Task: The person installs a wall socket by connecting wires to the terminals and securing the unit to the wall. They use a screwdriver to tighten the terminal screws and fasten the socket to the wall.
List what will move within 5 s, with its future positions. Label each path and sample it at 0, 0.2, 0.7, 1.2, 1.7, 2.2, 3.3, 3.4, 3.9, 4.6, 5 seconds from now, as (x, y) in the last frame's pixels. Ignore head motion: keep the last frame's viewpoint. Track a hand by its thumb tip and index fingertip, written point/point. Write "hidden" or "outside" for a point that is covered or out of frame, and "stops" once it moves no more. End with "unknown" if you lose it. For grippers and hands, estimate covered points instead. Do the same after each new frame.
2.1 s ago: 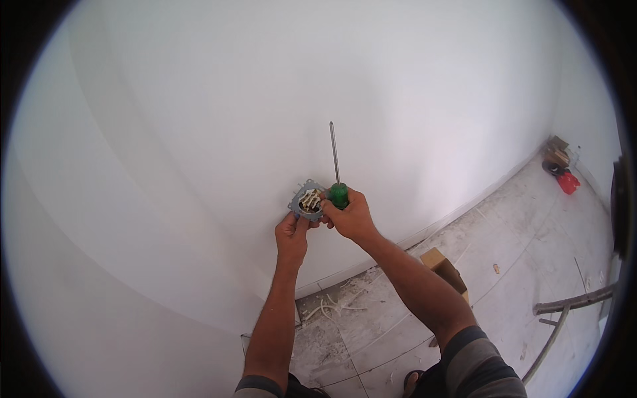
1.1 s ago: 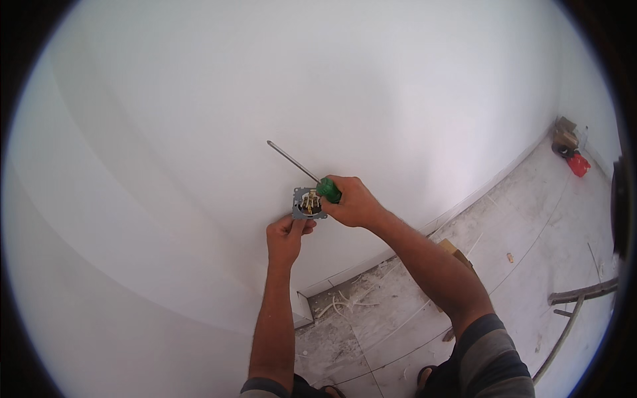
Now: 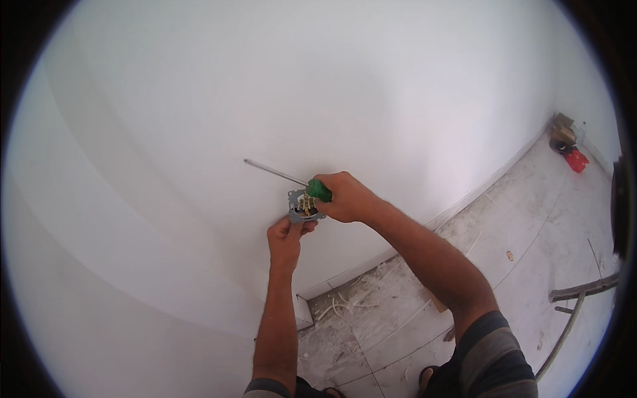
green-handled screwdriver: (306, 185) (311, 188) (309, 189) (305, 199) (298, 208) (369, 202) (343, 259) (341, 260) (344, 254) (334, 254) (337, 253)
wall socket with gray metal frame: (306, 206) (307, 205) (308, 208) (307, 215) (301, 217) (309, 218) stops
left hand: (301, 218)/(310, 215) (302, 217)/(312, 216) (285, 211)/(312, 208) (293, 194)/(310, 202) (293, 195)/(309, 201) (298, 203)/(312, 206) (300, 201)/(315, 206) stops
right hand: (318, 200)/(318, 192) (321, 204)/(321, 196) (322, 203)/(320, 196) (322, 208)/(319, 201) (321, 212)/(315, 205) (369, 234)/(375, 217) (344, 283)/(358, 265) (343, 282)/(356, 267) (349, 283)/(357, 258) (335, 280)/(348, 262) (341, 273)/(353, 269)

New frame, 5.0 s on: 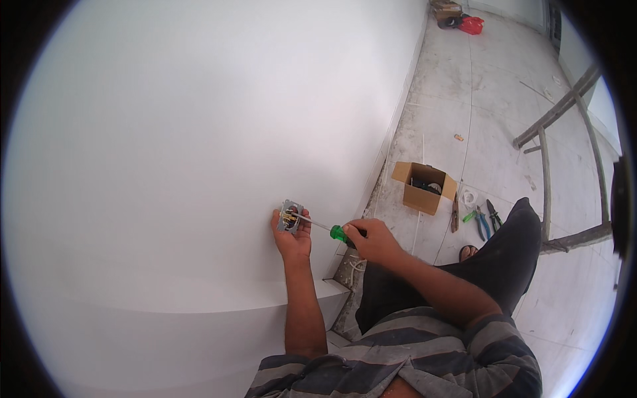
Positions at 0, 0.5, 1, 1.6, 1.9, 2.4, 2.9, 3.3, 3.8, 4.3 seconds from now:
green-handled screwdriver: (330, 230) (331, 231) (331, 229) (331, 228) (329, 230) (331, 232) (332, 242) (332, 243) (331, 244) (327, 247)

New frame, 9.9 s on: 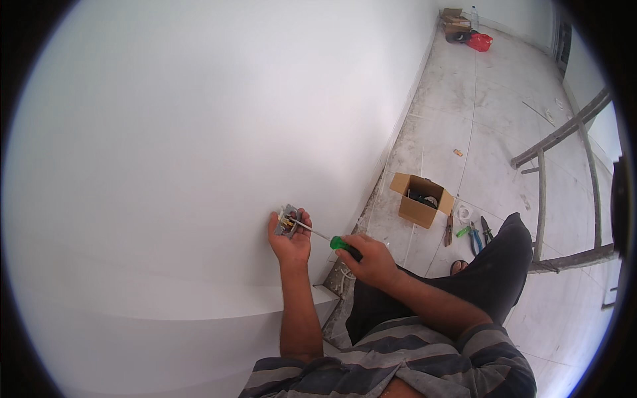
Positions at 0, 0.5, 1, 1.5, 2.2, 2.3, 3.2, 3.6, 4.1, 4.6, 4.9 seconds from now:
green-handled screwdriver: (330, 240) (331, 242) (332, 243) (401, 234) (408, 256) (408, 258) (400, 259) stops
left hand: (268, 214)/(290, 213) (272, 216)/(292, 216) (273, 217)/(294, 216) (266, 224)/(290, 212) (283, 247)/(285, 237) (284, 248)/(285, 236) (286, 244)/(292, 227) (289, 232)/(290, 219) (279, 246)/(287, 218) (297, 235)/(293, 216) (304, 229)/(293, 217)
right hand: (341, 254)/(344, 242) (338, 254)/(345, 245) (340, 255)/(348, 248) (404, 238)/(411, 238) (412, 267)/(416, 259) (410, 268)/(416, 260) (309, 204)/(301, 195) (291, 209)/(282, 206) (292, 210)/(283, 209) (293, 207)/(293, 211) (294, 207)/(295, 212)

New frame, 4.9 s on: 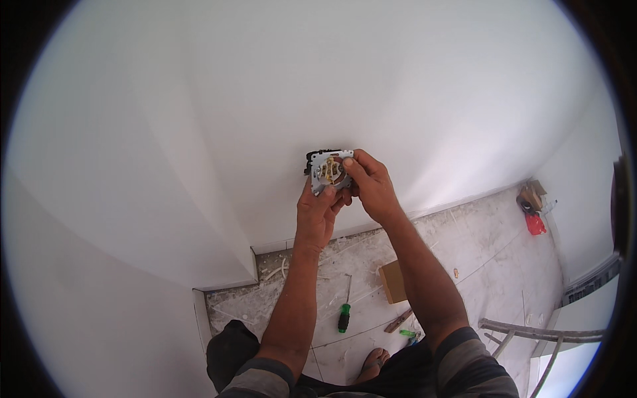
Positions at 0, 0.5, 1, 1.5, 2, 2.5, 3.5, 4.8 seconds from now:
left hand: (330, 187)/(329, 167) (332, 192)/(329, 169) (339, 186)/(327, 163) (345, 188)/(325, 155) (345, 183)/(330, 153) (337, 182)/(331, 164) (330, 186)/(316, 164) (336, 191)/(333, 166)
right hand: (347, 158)/(337, 164) (345, 164)/(333, 169) (349, 173)/(344, 168) (349, 178)/(349, 179) (350, 173)/(349, 175) (343, 173)/(339, 171) (343, 172)/(341, 165) (350, 169)/(349, 166)

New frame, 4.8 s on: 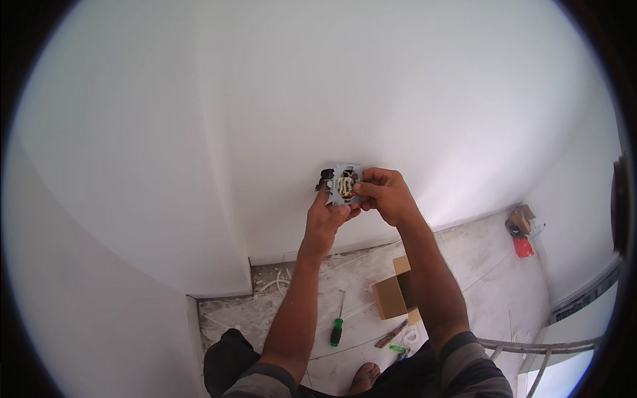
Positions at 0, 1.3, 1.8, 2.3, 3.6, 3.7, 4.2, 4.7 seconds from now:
wall socket with gray metal frame: (346, 185) (343, 185) (336, 184) (331, 184) (322, 175) stops
left hand: (342, 206)/(341, 182) (345, 192)/(343, 180) (326, 199)/(318, 186) (319, 194)/(318, 178) (307, 184)/(300, 180) (306, 188)/(299, 185) (308, 193)/(301, 194) (307, 191)/(297, 196)
right hand: (357, 185)/(355, 182) (349, 184)/(349, 183) (345, 186)/(344, 183) (341, 188)/(341, 185) (344, 175)/(344, 171) (344, 175)/(344, 171) (341, 185)/(346, 173) (342, 183)/(346, 176)

